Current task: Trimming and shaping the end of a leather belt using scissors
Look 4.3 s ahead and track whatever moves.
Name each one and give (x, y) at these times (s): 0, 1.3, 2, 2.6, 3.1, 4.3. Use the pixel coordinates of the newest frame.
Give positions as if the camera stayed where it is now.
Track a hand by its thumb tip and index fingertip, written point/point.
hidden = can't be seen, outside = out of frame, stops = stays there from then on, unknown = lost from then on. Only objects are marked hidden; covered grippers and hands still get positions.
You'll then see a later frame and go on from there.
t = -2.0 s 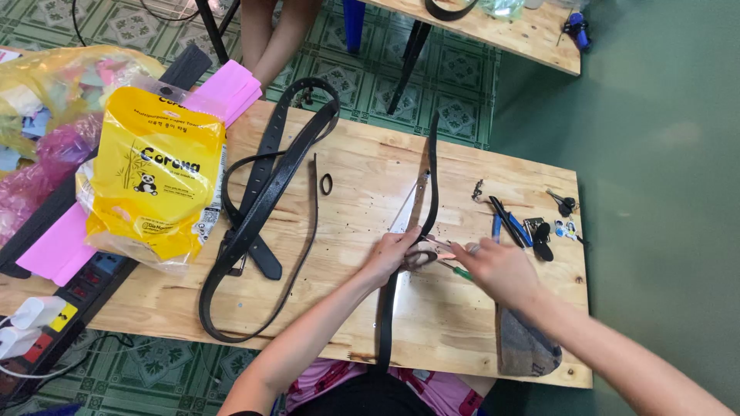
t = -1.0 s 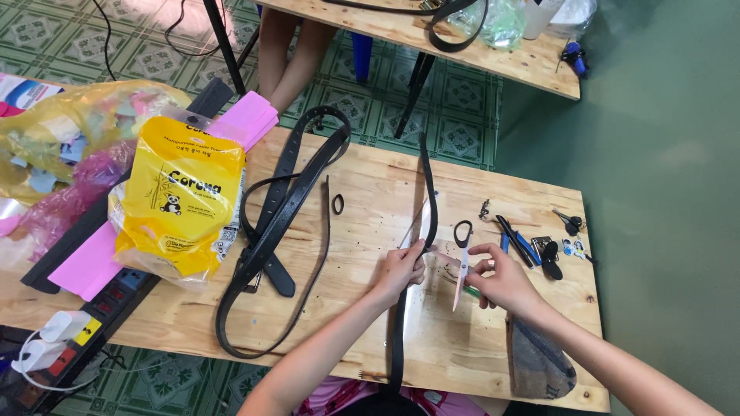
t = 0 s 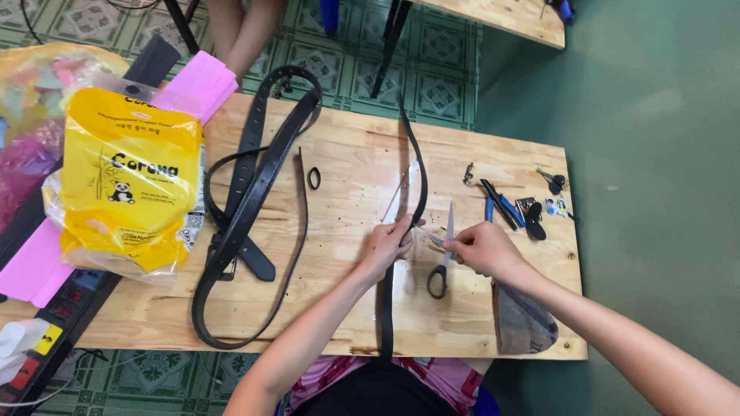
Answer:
black leather belt strap: (405, 231) (405, 224) (411, 219) (421, 223) (404, 220) (409, 230)
black-handled scissors: (447, 247) (441, 229) (451, 220) (459, 248) (472, 235) (463, 220)
left hand: (414, 206)/(408, 239) (408, 209)/(408, 235) (411, 209)/(409, 240) (424, 215)/(425, 245) (403, 206)/(417, 212) (410, 224)/(417, 200)
right hand: (448, 243)/(456, 256) (448, 235)/(446, 238) (468, 231)/(459, 226) (458, 242)/(467, 254) (472, 236)/(479, 241) (460, 220)/(461, 226)

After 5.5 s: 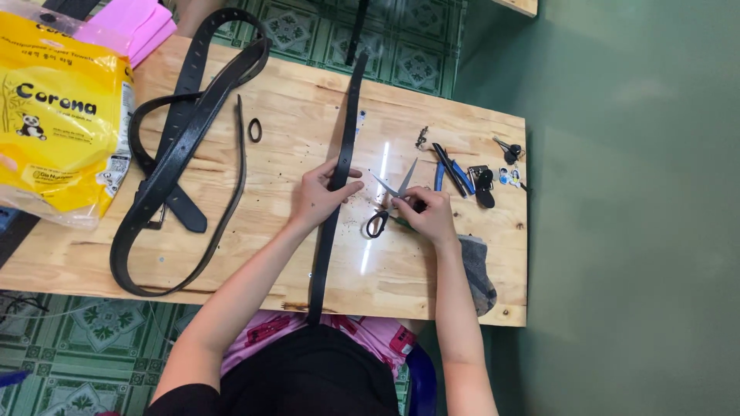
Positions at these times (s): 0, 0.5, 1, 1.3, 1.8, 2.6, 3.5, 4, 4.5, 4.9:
black-handled scissors: (395, 199) (388, 204) (415, 187) (414, 187) (411, 188) (405, 190) (415, 188) (403, 199) (396, 204) (389, 211)
left hand: (362, 185)/(353, 154) (359, 183)/(351, 158) (351, 187)/(348, 163) (352, 184)/(350, 168) (354, 183)/(354, 168) (351, 198)/(355, 171) (337, 179)/(337, 149) (342, 181)/(341, 156) (350, 182)/(349, 158) (354, 186)/(348, 157)
right hand: (393, 200)/(400, 200) (385, 207)/(395, 203) (412, 184)/(418, 185) (412, 185)/(416, 186) (407, 186)/(412, 188) (403, 189)/(409, 188) (417, 192)/(415, 182) (403, 199)/(402, 187) (400, 210)/(393, 192) (397, 216)/(387, 200)

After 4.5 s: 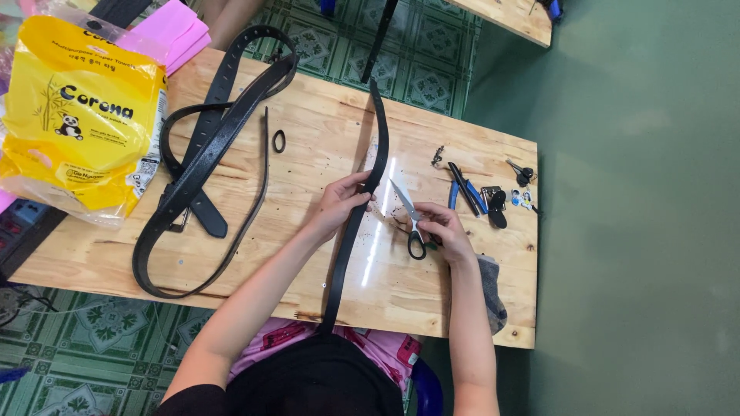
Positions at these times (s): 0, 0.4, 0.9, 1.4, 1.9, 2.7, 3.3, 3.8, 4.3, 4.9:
black leather belt strap: (361, 202) (354, 201) (345, 211) (343, 214) (345, 217) (346, 206) (350, 205) (351, 206) (358, 210) (359, 203)
black-handled scissors: (414, 220) (408, 226) (409, 228) (441, 202) (437, 207) (440, 202) (426, 201) (423, 201) (412, 199) (401, 208)
left hand: (371, 196)/(372, 172) (376, 200)/(371, 171) (365, 198)/(365, 183) (361, 199)/(360, 188) (361, 200)/(362, 188) (361, 191)/(363, 180) (360, 194)/(363, 184) (360, 193)/(363, 184) (367, 213)/(374, 183) (374, 207)/(368, 183)
right hand: (418, 225)/(412, 207) (415, 231)/(406, 215) (421, 230)/(403, 214) (437, 218)/(443, 188) (435, 222)/(438, 189) (444, 216)/(435, 187) (430, 218)/(429, 190) (405, 219)/(425, 188) (414, 219)/(416, 193) (405, 222)/(402, 204)

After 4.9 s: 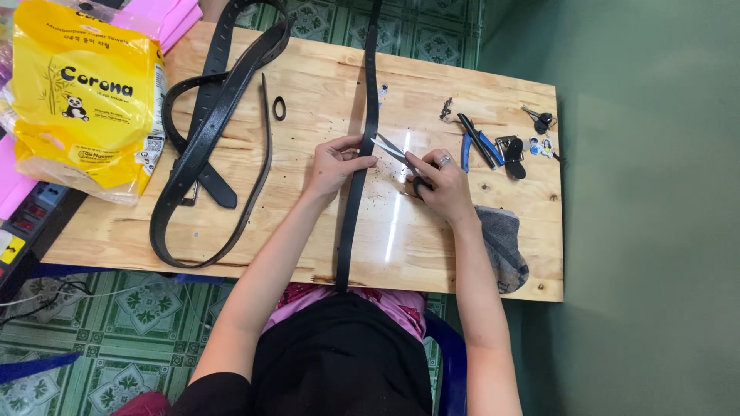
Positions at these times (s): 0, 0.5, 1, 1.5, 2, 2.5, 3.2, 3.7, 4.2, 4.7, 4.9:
right hand: (412, 177)/(406, 157) (411, 177)/(401, 160) (409, 178)/(405, 164) (416, 177)/(406, 164) (413, 178)/(412, 167) (414, 184)/(412, 171) (412, 180)/(409, 171) (412, 184)/(413, 174) stops

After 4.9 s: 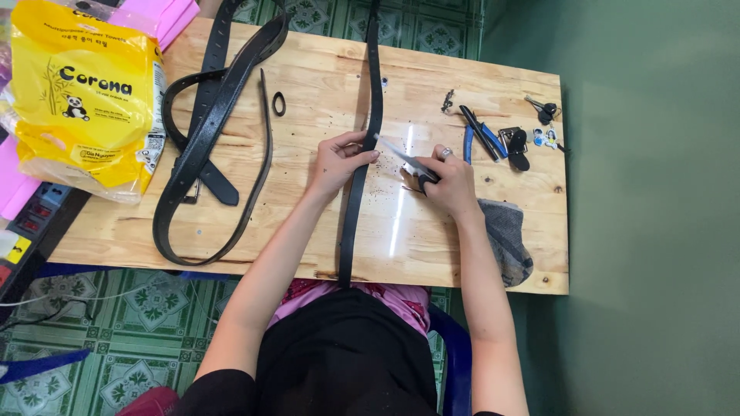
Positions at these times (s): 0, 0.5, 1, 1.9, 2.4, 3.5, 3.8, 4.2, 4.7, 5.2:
black leather belt strap: (365, 154) (365, 153) (366, 154) (365, 154) (365, 150) (347, 156) (347, 156) (344, 166) (347, 161) (346, 153)
black-handled scissors: (412, 162) (419, 159) (405, 163) (416, 158) (412, 158) (442, 144) (440, 144) (460, 134) (466, 138) (449, 146)
left hand: (378, 156)/(372, 132) (379, 156)/(372, 132) (379, 155)/(373, 131) (375, 155)/(376, 123) (373, 154)/(374, 124) (345, 131)/(297, 102) (323, 126)/(335, 143) (343, 144)/(343, 129) (347, 143)/(341, 126) (350, 141)/(347, 127)
right hand: (423, 177)/(418, 166) (426, 173)/(421, 162) (421, 181)/(412, 168) (430, 179)/(425, 166) (427, 179)/(421, 166) (435, 158)/(440, 147) (440, 163)/(455, 132) (437, 155)/(464, 131) (446, 147)/(487, 117) (434, 148)/(460, 119)

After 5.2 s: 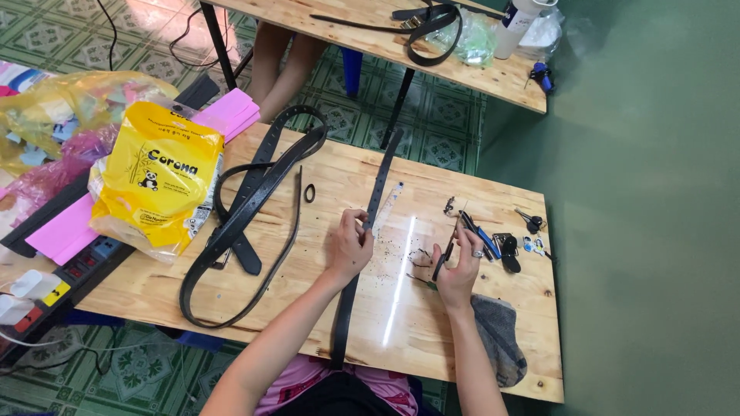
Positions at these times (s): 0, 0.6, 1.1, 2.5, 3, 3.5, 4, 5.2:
black-handled scissors: (450, 245) (435, 237) (415, 246) (404, 243) (363, 210) (385, 224) (385, 231) (391, 229)
left hand: (365, 230)/(365, 219) (397, 253)/(387, 229) (403, 255)/(405, 243) (396, 246)/(405, 241) (361, 215)/(365, 213) (386, 232)/(383, 227) (388, 232)/(389, 226) (389, 234)/(391, 227)
right hand: (437, 245)/(459, 225) (423, 251)/(444, 229) (413, 260)/(425, 235) (420, 255)/(414, 241) (449, 247)/(435, 245) (412, 259)/(424, 231) (403, 264)/(402, 244) (409, 259)/(408, 242)

